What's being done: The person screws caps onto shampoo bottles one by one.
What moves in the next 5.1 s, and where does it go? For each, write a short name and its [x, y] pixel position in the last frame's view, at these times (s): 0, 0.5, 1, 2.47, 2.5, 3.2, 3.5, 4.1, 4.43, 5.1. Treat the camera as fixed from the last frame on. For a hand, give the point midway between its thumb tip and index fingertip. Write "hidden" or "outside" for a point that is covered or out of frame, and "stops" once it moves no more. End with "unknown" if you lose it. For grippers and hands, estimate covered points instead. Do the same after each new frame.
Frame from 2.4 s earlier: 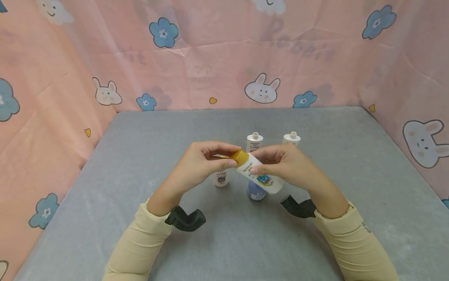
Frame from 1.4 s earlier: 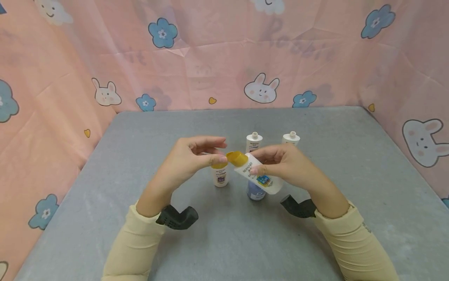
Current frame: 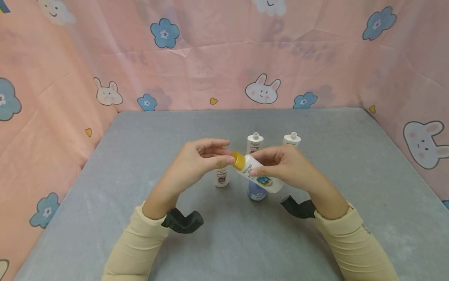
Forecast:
left hand: [240, 152] [243, 158] stops

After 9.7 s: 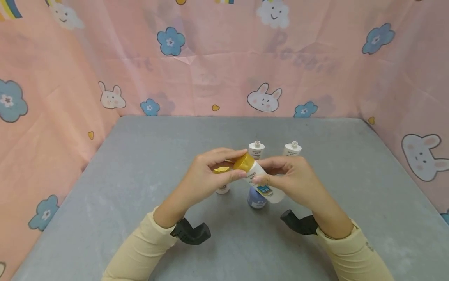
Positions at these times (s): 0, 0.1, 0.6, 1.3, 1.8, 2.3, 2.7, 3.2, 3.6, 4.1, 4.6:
white shampoo bottle with blue label: [263, 183] [263, 184] [263, 185] [263, 185] [261, 187] [262, 191] [261, 182] [258, 179] [255, 177] [251, 173] [237, 155]
yellow oval bottle cap: [244, 162] [245, 163] [244, 164] [246, 164] [246, 165] [246, 168] [245, 158] [245, 155] [244, 154] [240, 150] [226, 133]
left hand: [252, 165] [252, 164] [252, 165] [253, 164] [251, 164] [252, 167] [252, 158] [252, 158] [251, 156] [246, 152] [233, 136]
right hand: [258, 173] [259, 173] [257, 175] [259, 174] [257, 174] [258, 178] [259, 168] [256, 164] [255, 164] [255, 163] [259, 159]

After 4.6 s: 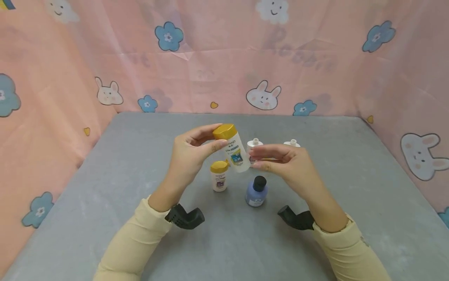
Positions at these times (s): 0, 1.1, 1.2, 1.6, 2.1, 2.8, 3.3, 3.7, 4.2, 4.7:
white shampoo bottle with blue label: [236, 153] [204, 141] [202, 142] [201, 151] [201, 154] [198, 149] stops
yellow oval bottle cap: [224, 131] [196, 124] [195, 126] [195, 134] stops
left hand: [231, 133] [203, 126] [202, 128] [202, 135] [203, 139] [203, 133] [232, 144] [239, 149] [242, 156] [242, 160]
right hand: [258, 157] [268, 145] [268, 145] [269, 144] [267, 145] [268, 144] [267, 145] [263, 148] [260, 150] [259, 153]

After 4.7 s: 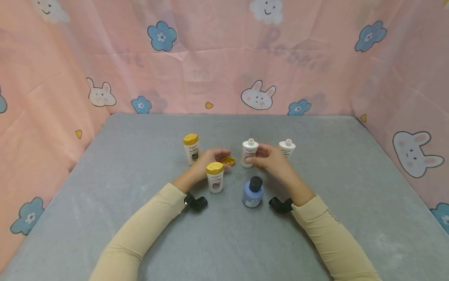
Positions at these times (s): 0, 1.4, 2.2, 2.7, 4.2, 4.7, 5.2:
white shampoo bottle with purple label: [249, 154] [255, 151] [254, 153] [253, 156] [248, 169] [248, 172] [249, 175]
yellow oval bottle cap: [228, 162] [226, 146] [225, 144] [223, 144] [225, 146] [228, 154] [228, 158]
left hand: [237, 160] [236, 147] [234, 146] [231, 146] [231, 147] [236, 155] [236, 150]
right hand: [254, 153] [259, 149] [259, 148] [257, 150] [249, 163] [246, 166] [247, 169]

